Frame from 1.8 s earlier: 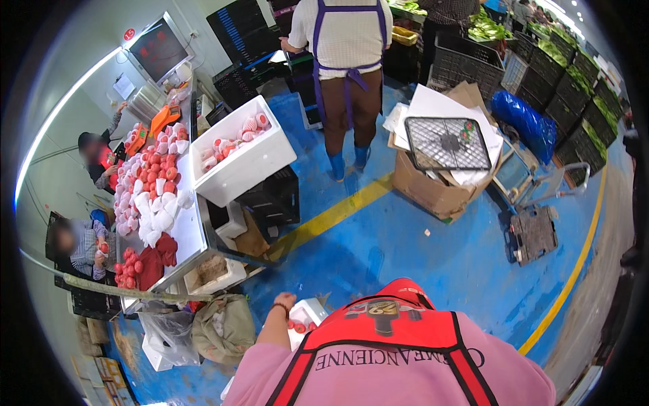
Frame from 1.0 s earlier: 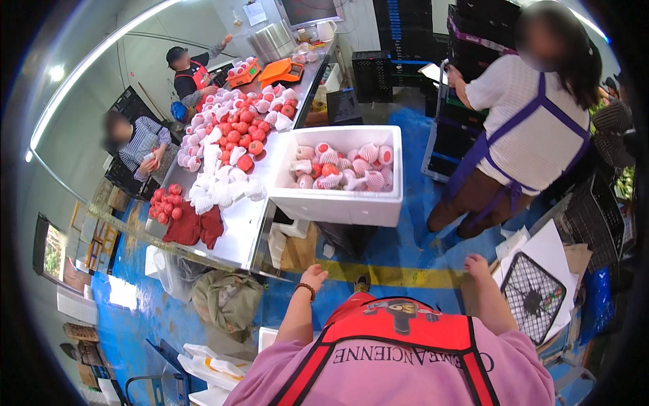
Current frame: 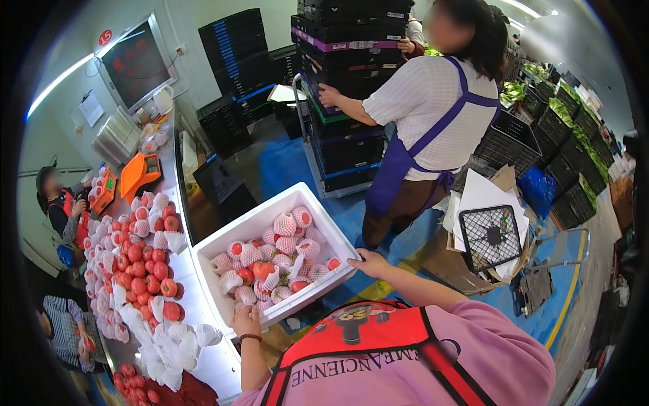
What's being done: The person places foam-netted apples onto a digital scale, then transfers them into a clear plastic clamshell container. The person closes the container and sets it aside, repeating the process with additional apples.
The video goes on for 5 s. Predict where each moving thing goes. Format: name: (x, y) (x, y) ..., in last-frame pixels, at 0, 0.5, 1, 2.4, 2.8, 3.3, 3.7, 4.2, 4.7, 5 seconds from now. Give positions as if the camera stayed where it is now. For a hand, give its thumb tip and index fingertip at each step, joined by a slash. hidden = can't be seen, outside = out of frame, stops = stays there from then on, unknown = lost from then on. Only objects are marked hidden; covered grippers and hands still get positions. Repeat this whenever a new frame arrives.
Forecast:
white foam box of fruit: (274, 256) (276, 257) (278, 252) (274, 257) (262, 231) (218, 223) stops
black plastic crate: (223, 188) (223, 188) (223, 188) (223, 188) (223, 188) (225, 174) (227, 191) (221, 148) (216, 95) (214, 83)
left hand: (256, 308)/(253, 310) (254, 307)/(250, 308) (333, 245)/(313, 236) (335, 222)/(315, 218) (286, 180)/(276, 178) (240, 185)/(233, 189) (241, 195)/(235, 204) (209, 154)/(206, 159) (193, 85)/(191, 86) (184, 96)/(183, 97)
right hand: (347, 262)/(354, 251) (355, 267)/(353, 255) (382, 247)/(376, 246) (286, 180)/(286, 183) (329, 168)/(330, 167) (318, 154)/(319, 156) (316, 157)/(319, 159) (294, 143)/(295, 145) (263, 106)/(267, 109) (261, 76)/(262, 78)

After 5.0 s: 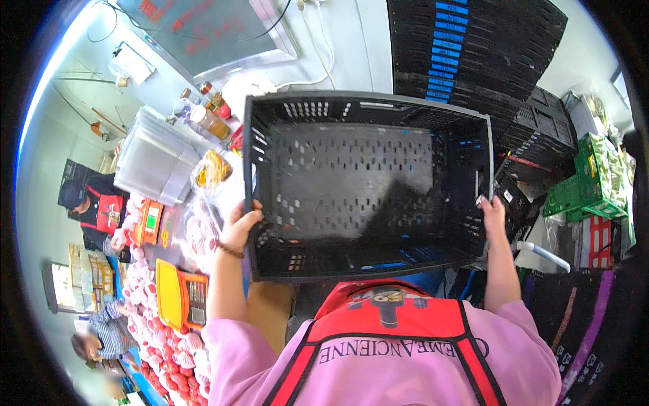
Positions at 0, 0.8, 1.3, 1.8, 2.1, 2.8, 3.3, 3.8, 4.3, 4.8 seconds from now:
black plastic crate: (367, 185) (362, 137) (316, 135) (316, 135) (316, 135) (348, 133) (346, 140) (355, 141) (331, 137) (300, 135)
labeled clamshell pack of netted apples: (201, 231) (201, 231) (201, 231) (211, 240) (214, 243) (346, 139) (334, 134) (334, 134) (324, 129) (256, 147)
left hand: (261, 213)/(261, 207) (307, 167)/(295, 150) (218, 271)/(220, 290) (225, 263)/(229, 272) (218, 275)/(219, 275) (312, 194)/(313, 170) (314, 198)/(317, 197) (314, 195)/(316, 195) (310, 186)/(310, 174) (213, 255)/(212, 256)
right hand: (481, 199)/(481, 201) (449, 138)/(454, 127) (273, 195)/(271, 194) (203, 219)/(208, 208) (209, 225)/(209, 212) (388, 136)/(382, 139) (373, 118)/(378, 108) (387, 100)/(390, 94) (351, 126)/(350, 121) (224, 179)/(227, 177)

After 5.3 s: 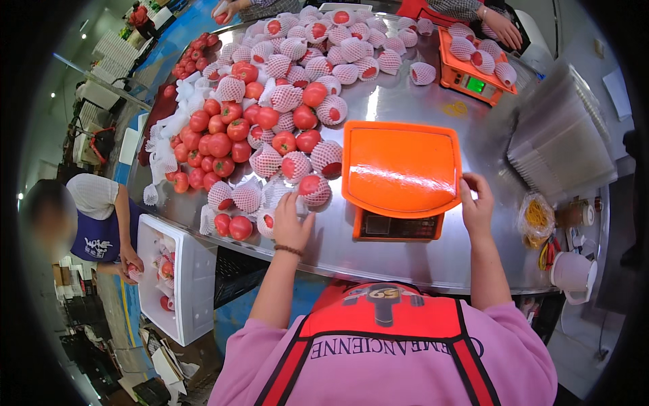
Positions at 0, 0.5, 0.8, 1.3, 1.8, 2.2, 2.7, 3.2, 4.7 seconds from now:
foam-netted apple: (313, 190) (301, 187) (284, 201) (340, 172) (392, 134) stops
foam-netted apple: (327, 158) (321, 159) (344, 147) (397, 122) (417, 154) (425, 148) stops
foam-netted apple: (247, 196) (247, 196) (247, 196) (247, 196) (247, 196) (252, 192) (264, 182) (368, 166) (368, 166)
foam-netted apple: (295, 165) (295, 165) (295, 165) (295, 165) (295, 165) (293, 166) (329, 197) (403, 173) (403, 173)
foam-netted apple: (286, 97) (286, 97) (286, 97) (286, 97) (286, 97) (286, 97) (286, 97) (286, 97) (362, 120)
left hand: (313, 214)/(298, 194) (307, 194)/(295, 175) (259, 202)/(285, 188) (356, 188)/(339, 158) (334, 176)/(307, 147) (262, 205)/(245, 182) (282, 198)/(260, 169) (361, 188)/(330, 156) (359, 131)/(351, 108)
right hand: (460, 183)/(462, 177) (327, 161)/(322, 150) (322, 169)/(315, 149) (392, 140)/(393, 102) (399, 187)/(400, 148) (293, 184)/(282, 166) (329, 217)/(320, 186) (430, 193)/(442, 169) (594, 130)/(596, 123)

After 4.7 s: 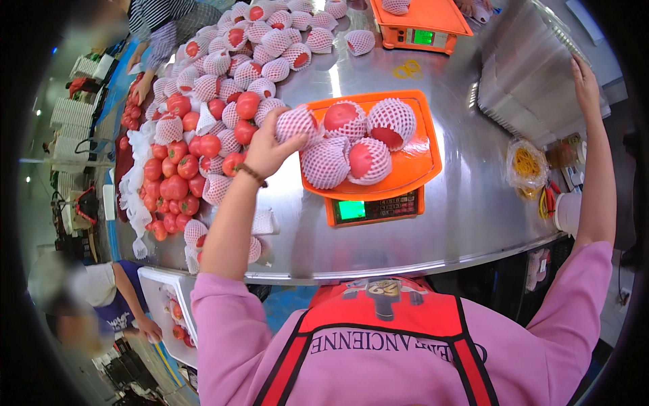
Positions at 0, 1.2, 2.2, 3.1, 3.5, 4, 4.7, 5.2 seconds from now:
foam-netted apple: (326, 162) (326, 162) (326, 162) (326, 162) (326, 162) (326, 162) (326, 162) (292, 197)
foam-netted apple: (368, 160) (368, 160) (368, 160) (368, 160) (365, 177) (471, 199) (372, 261) (408, 172)
foam-netted apple: (296, 126) (280, 152) stops
foam-netted apple: (253, 249) (253, 249) (253, 249) (248, 219) (335, 205) (352, 167) stops
left hand: (300, 135)/(288, 111) (300, 160)/(302, 160) (284, 249)/(278, 246) (259, 229)/(233, 212) (353, 225)/(310, 194) (304, 198)/(283, 180) (291, 209)/(270, 199) (307, 206)/(275, 183)
right hand: (573, 62)/(574, 54) (568, 57)/(564, 55) (565, 54)/(563, 55) (429, 215)/(433, 198) (365, 197)/(363, 164) (484, 204)/(477, 181) (376, 275)/(370, 242) (401, 195)/(415, 162)

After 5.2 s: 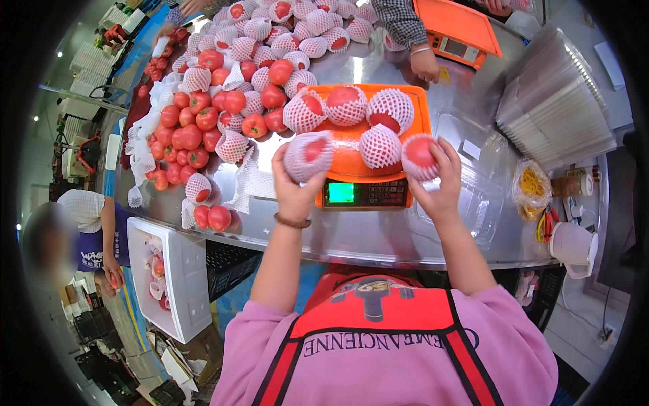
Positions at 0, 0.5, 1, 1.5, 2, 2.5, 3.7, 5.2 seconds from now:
foam-netted apple: (390, 111) (390, 111) (390, 111) (390, 111) (389, 105) (460, 99) (278, 200) (278, 200)
foam-netted apple: (308, 156) (255, 212) (259, 209) (263, 198) (323, 152) (325, 151) (325, 151) (337, 148)
foam-netted apple: (422, 156) (406, 147) (406, 147) (406, 147) (406, 147) (406, 147) (400, 128) (411, 124)
foam-netted apple: (380, 146) (380, 146) (380, 146) (380, 146) (380, 146) (380, 146) (380, 146) (369, 137)
left hand: (318, 171)/(292, 145) (266, 218)/(241, 206) (273, 217)/(243, 206) (278, 204)/(246, 193) (336, 171)/(302, 140) (273, 195)/(244, 180) (287, 149)/(267, 125) (345, 164)/(324, 130)
right hand: (411, 179)/(430, 147) (442, 214)/(450, 192) (447, 219)/(453, 194) (398, 127)/(398, 97) (381, 109)/(378, 86) (470, 100)/(450, 75) (403, 153)/(410, 113) (369, 160)/(370, 120)

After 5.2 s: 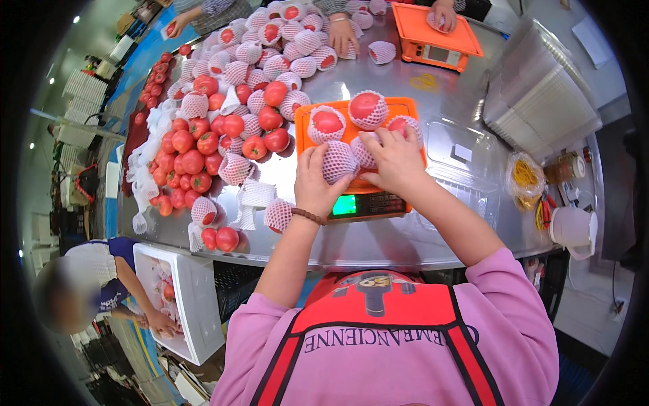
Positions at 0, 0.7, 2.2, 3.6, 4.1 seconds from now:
foam-netted apple: (368, 110) (368, 110) (436, 208) (434, 210) (434, 220)
foam-netted apple: (338, 161) (453, 195) (446, 183) (447, 184) (440, 187)
foam-netted apple: (405, 131) (405, 131) (460, 212) (495, 220) (495, 220)
foam-netted apple: (366, 149) (474, 193) stops
left hand: (346, 176)/(324, 146) (447, 210)/(449, 176) (432, 223)/(441, 195) (428, 224)/(438, 194) (431, 235)/(438, 205)
right hand: (368, 170)/(366, 133) (465, 205)/(479, 181) (449, 224)/(462, 199) (453, 200)/(462, 180) (439, 201)/(451, 176)

